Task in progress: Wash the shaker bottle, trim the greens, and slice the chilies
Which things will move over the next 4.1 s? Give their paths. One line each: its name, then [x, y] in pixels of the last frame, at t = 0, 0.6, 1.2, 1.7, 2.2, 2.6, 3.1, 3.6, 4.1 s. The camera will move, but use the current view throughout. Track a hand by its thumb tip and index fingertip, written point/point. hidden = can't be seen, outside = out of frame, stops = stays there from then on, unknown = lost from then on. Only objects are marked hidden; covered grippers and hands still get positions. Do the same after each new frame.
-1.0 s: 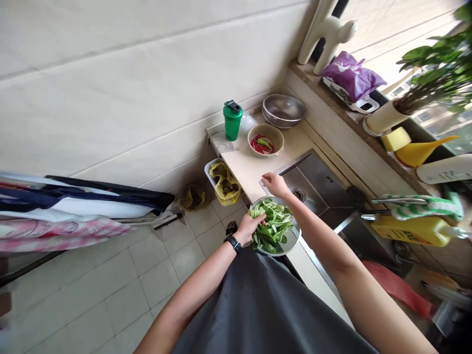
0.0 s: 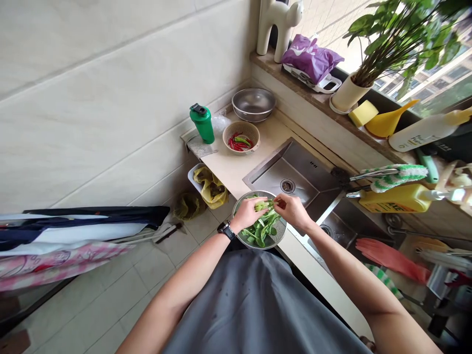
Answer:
bunch of leafy greens: [257, 216] [254, 216] [240, 221] [236, 222] [250, 223] [250, 223] [248, 224] [249, 222] [254, 218]
left hand: [267, 209]/[268, 204] [262, 214]/[256, 217] [241, 209]/[240, 218] [238, 208]/[237, 219] [257, 213]/[252, 219] [256, 213]/[253, 218] [254, 215]/[251, 220] [256, 212]/[256, 209] [259, 214]/[262, 211]
right hand: [276, 205]/[274, 205] [264, 213]/[268, 216] [232, 193]/[235, 196] [250, 181]/[250, 186] [267, 204]/[265, 205] [265, 205]/[263, 205] [261, 201]/[259, 202] [266, 205]/[262, 202] [260, 212]/[259, 213]

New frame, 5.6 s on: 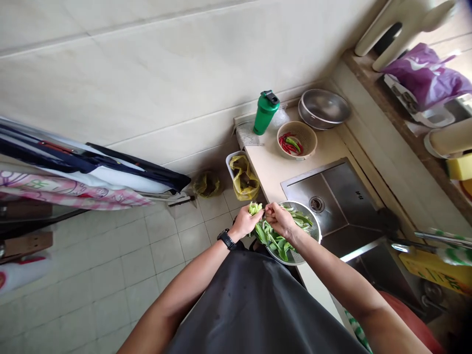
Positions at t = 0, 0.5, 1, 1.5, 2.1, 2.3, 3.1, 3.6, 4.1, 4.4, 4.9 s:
bunch of leafy greens: [260, 221] [236, 218] [284, 235] [294, 239] [300, 239] [300, 238] [290, 235] [281, 236] [286, 237] [287, 239] [290, 238]
left hand: [262, 210]/[258, 218] [243, 203]/[240, 212] [295, 233]/[289, 229] [305, 238]/[298, 237] [307, 242]/[304, 242] [308, 241]/[303, 241] [300, 226]/[292, 232] [290, 230]/[285, 230] [295, 231]/[289, 235] [296, 235]/[291, 239] [300, 234]/[293, 238]
right hand: [266, 203]/[268, 209] [259, 181]/[256, 178] [309, 235]/[304, 232] [306, 238]/[303, 237] [312, 239]/[310, 243] [309, 241]/[312, 246] [314, 222]/[314, 229] [258, 182]/[258, 179] [311, 234]/[307, 233] [307, 231]/[303, 228] [311, 231]/[304, 229]

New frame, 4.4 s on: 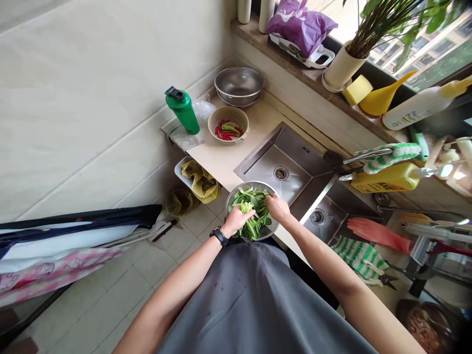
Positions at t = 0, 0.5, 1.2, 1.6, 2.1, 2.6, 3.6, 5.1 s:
left hand: [255, 211]/[252, 216] [255, 208]/[252, 215] [255, 215]/[252, 211] [256, 214]/[252, 211] [254, 213]/[253, 208] [264, 209]/[269, 205] [255, 199]/[252, 210] [245, 208]/[243, 217]
right hand: [269, 202]/[267, 200] [271, 200]/[267, 201] [270, 200]/[265, 200] [267, 205]/[264, 204] [272, 201]/[269, 204] [270, 208]/[265, 209] [271, 195]/[278, 200] [260, 197]/[257, 199]

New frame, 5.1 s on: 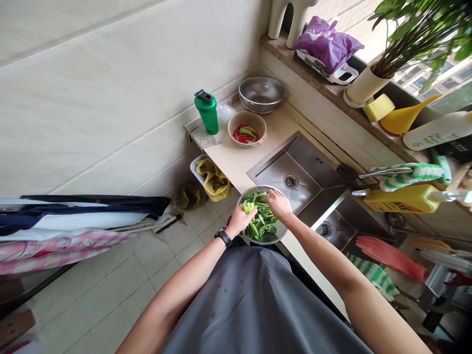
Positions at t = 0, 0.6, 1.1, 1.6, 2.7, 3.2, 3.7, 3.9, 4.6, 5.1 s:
bunch of leafy greens: [252, 219] [257, 213] [244, 210] [236, 215] [260, 213] [266, 211] [250, 212] [235, 208] [220, 212] [241, 217]
left hand: [256, 209]/[253, 218] [267, 211]/[267, 213] [246, 197]/[245, 206] [238, 201]/[240, 210] [267, 206]/[264, 210] [274, 209]/[277, 207] [261, 213]/[258, 215] [239, 198]/[239, 203] [221, 197]/[221, 207] [246, 204]/[242, 215]
right hand: [270, 201]/[267, 202] [273, 209]/[273, 214] [252, 189]/[257, 196] [240, 175]/[239, 173] unknown

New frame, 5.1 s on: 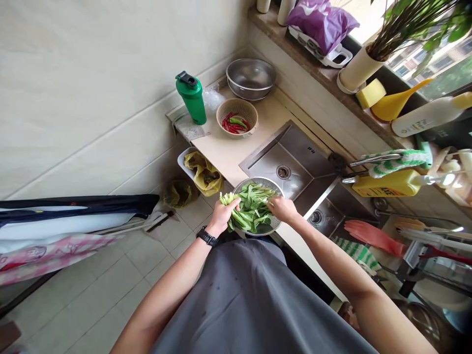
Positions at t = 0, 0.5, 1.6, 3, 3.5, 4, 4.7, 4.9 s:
bunch of leafy greens: [236, 211] [243, 214] [255, 210] [233, 214] [237, 212] [245, 201] [220, 214] [219, 217]
left hand: [241, 198]/[237, 209] [250, 207]/[245, 212] [256, 209]/[261, 206] [231, 201]/[234, 212] [242, 201]/[238, 212] [254, 201]/[254, 202] [225, 201]/[226, 203] [223, 203]/[225, 206]
right hand: [270, 202]/[270, 204] [275, 198]/[270, 197] [266, 207]/[263, 208] [219, 173]/[217, 172] [255, 190]/[252, 192] [255, 197]/[257, 204] [217, 178]/[221, 184] [205, 175]/[208, 175]

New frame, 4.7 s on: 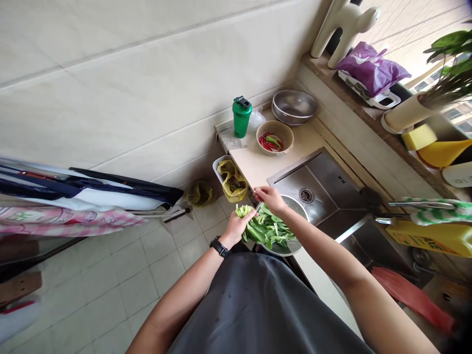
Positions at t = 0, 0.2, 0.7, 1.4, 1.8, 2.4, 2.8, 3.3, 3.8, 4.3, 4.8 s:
bunch of leafy greens: [250, 222] [248, 224] [269, 225] [272, 228] [277, 222] [288, 225] [289, 228] [280, 227] [268, 229] [269, 224] [275, 228]
left hand: [257, 210]/[256, 213] [254, 212]/[254, 215] [276, 213]/[272, 222] [282, 223]/[275, 227] [288, 222]/[288, 215] [290, 225]/[298, 223] [289, 230]/[296, 227] [287, 219]/[284, 218] [274, 220]/[269, 214] [275, 215]/[274, 216] [280, 222]/[277, 222]
right hand: [252, 188]/[254, 194] [239, 183]/[241, 183] [294, 225]/[290, 216] [291, 215]/[291, 213] [297, 216]/[294, 218] [302, 229]/[303, 233] [302, 234]/[307, 239] [319, 206]/[317, 213] [235, 181]/[238, 185] [285, 206]/[288, 214] [293, 213]/[291, 213]

